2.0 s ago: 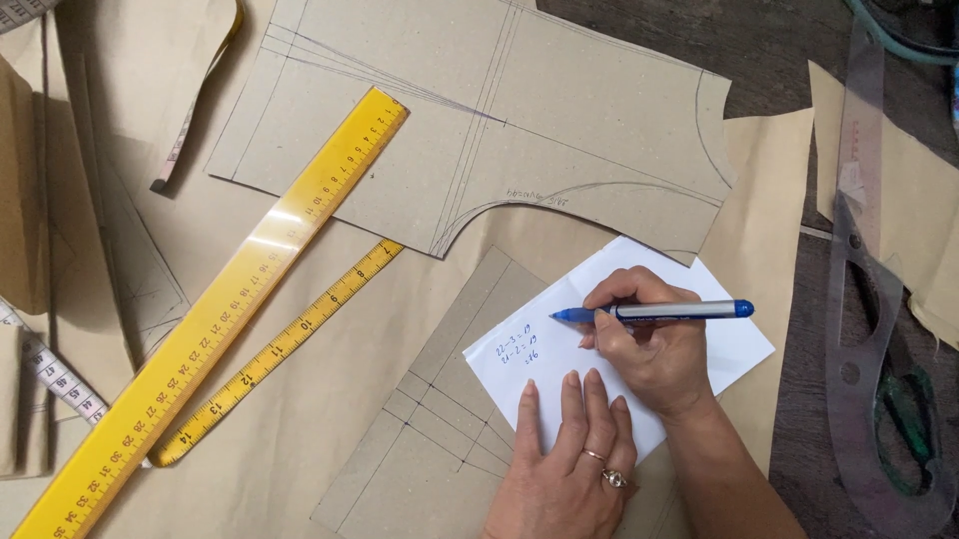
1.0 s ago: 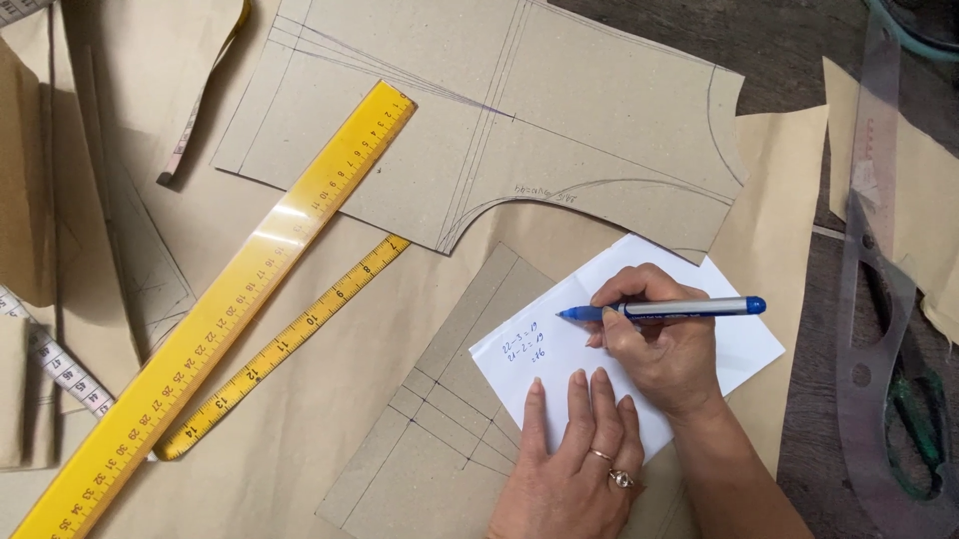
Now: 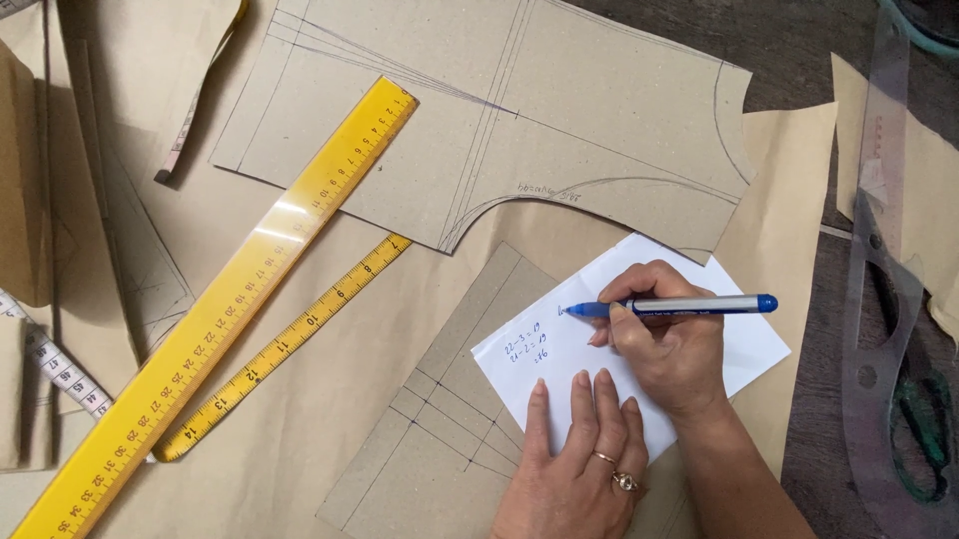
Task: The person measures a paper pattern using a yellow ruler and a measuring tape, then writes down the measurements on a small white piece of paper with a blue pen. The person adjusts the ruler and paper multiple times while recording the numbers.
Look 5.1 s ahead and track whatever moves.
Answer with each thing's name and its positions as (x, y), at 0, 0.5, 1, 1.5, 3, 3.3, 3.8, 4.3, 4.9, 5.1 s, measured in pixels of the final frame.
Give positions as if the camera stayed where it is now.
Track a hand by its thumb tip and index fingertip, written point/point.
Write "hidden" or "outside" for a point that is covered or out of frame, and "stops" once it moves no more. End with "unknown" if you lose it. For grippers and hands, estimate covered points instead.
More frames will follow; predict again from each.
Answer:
blue and silver pen: (671, 307) (674, 305) (676, 301) (680, 297) (686, 295) (684, 297) (694, 292) (700, 292) stops
left hand: (647, 463)/(633, 400) (647, 464)/(633, 400) (637, 456)/(632, 401) (644, 455)/(632, 400) (642, 456)/(632, 401) (633, 454)/(634, 400) stops
right hand: (617, 302)/(612, 304) (620, 300)/(616, 300) (621, 298)/(619, 300) (624, 295)/(621, 298) (626, 290)/(624, 292) (623, 293)/(625, 295) (635, 289)/(632, 289) (643, 289)/(640, 289) stops

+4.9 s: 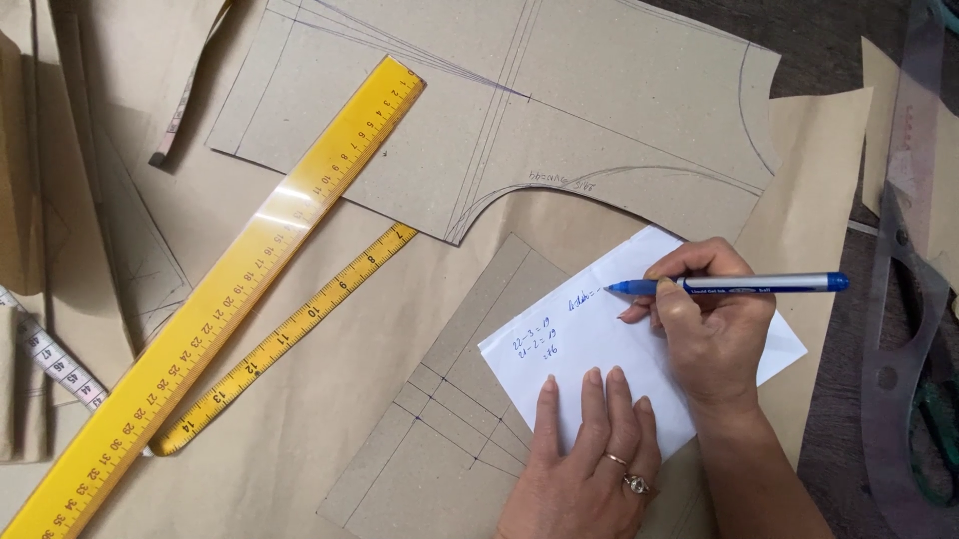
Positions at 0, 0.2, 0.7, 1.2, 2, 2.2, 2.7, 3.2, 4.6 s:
blue and silver pen: (727, 284) (725, 284) (725, 281) (732, 288) (701, 304) (705, 303) (710, 290) (668, 301) (652, 298)
small white note paper: (641, 349) (641, 349) (641, 349) (641, 349) (641, 349) (641, 349) (641, 349) (624, 357) (661, 380)
left hand: (638, 451)/(644, 398) (640, 455)/(645, 401) (639, 454)/(644, 400) (652, 454)/(645, 398) (659, 449)/(645, 397) (658, 446)/(644, 395) (665, 456)/(646, 400) (635, 467)/(637, 397) (675, 513)/(663, 434)
right hand: (665, 280)/(660, 280) (662, 280)/(657, 280) (663, 280)/(658, 283) (665, 279)/(662, 279) (636, 296)/(632, 293) (639, 300)/(637, 303) (645, 289)/(639, 292) (642, 274)/(618, 249) (634, 275)/(613, 261)

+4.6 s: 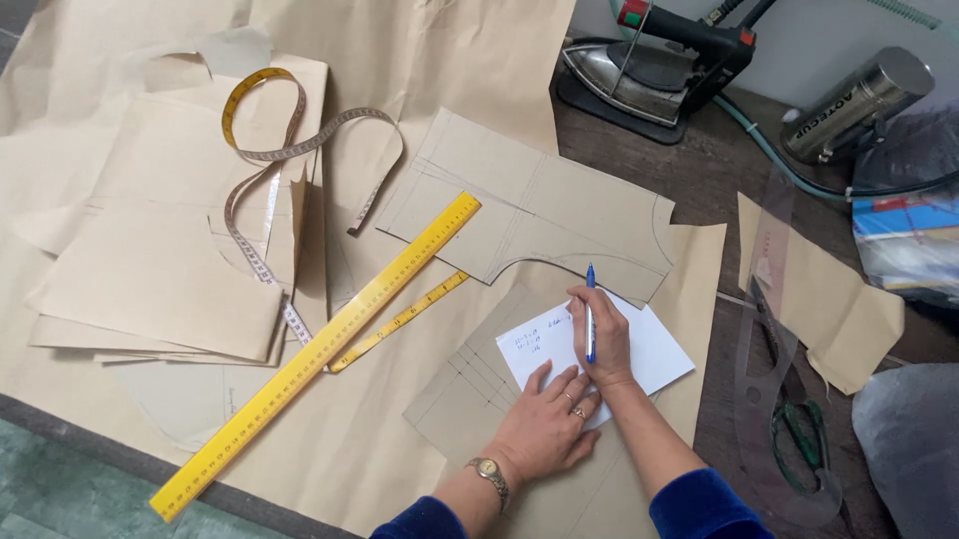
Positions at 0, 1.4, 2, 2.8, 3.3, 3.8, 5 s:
blue and silver pen: (590, 314) (628, 341) stops
yellow ruler: (322, 349) (328, 334) (330, 331) (331, 329) (330, 330) (329, 330) (373, 392)
left hand: (598, 436)/(596, 393) (342, 352)/(338, 327) (352, 344)/(344, 317) (353, 342)/(344, 314) (352, 342)/(344, 316) (353, 341)/(340, 318) (336, 435)/(333, 427)
right hand: (580, 301)/(570, 294) (611, 325)/(600, 316) (600, 331)/(595, 325) (605, 333)/(600, 328) stops

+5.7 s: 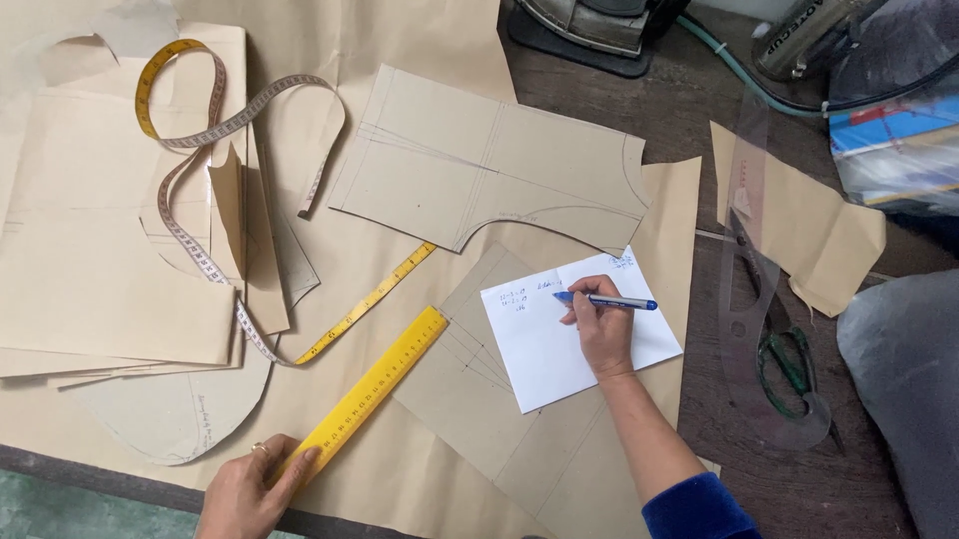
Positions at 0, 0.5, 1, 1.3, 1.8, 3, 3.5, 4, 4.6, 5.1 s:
blue and silver pen: (605, 301) (607, 299) (607, 299) (603, 288) (573, 295) stops
right hand: (579, 294)/(573, 293) (580, 292)/(574, 291) (579, 292)/(575, 291) (575, 280)/(581, 277) (554, 292)/(550, 291) (554, 291)/(550, 290) (555, 296)/(551, 292) stops

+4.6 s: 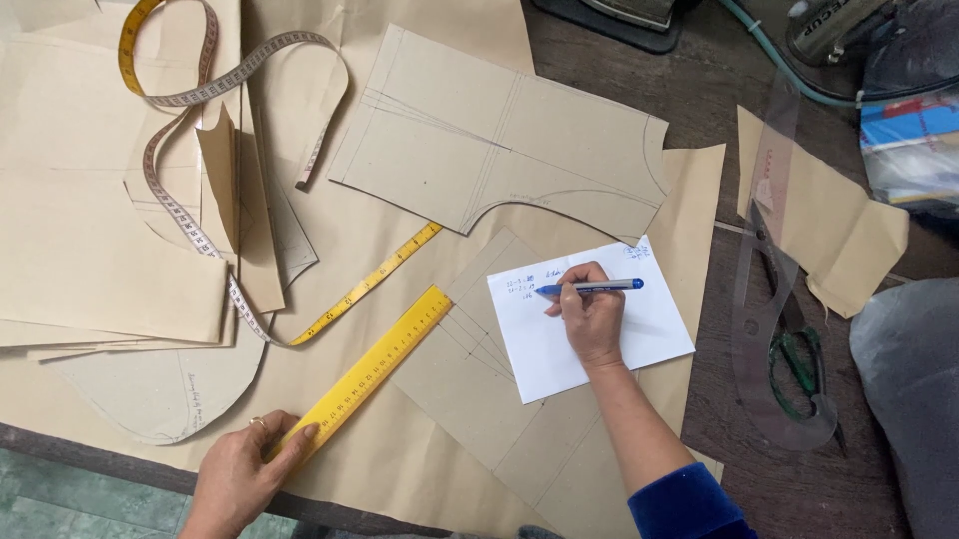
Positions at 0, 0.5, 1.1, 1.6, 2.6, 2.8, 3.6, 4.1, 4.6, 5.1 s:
right hand: (568, 285)/(563, 287) (566, 286)/(561, 288) (570, 285)/(565, 289) (571, 286)/(564, 290) (576, 283)/(569, 286) (578, 282)/(573, 286) (578, 281)/(574, 285) (578, 283)/(572, 288) (583, 276)/(582, 280) (574, 272)/(572, 280)

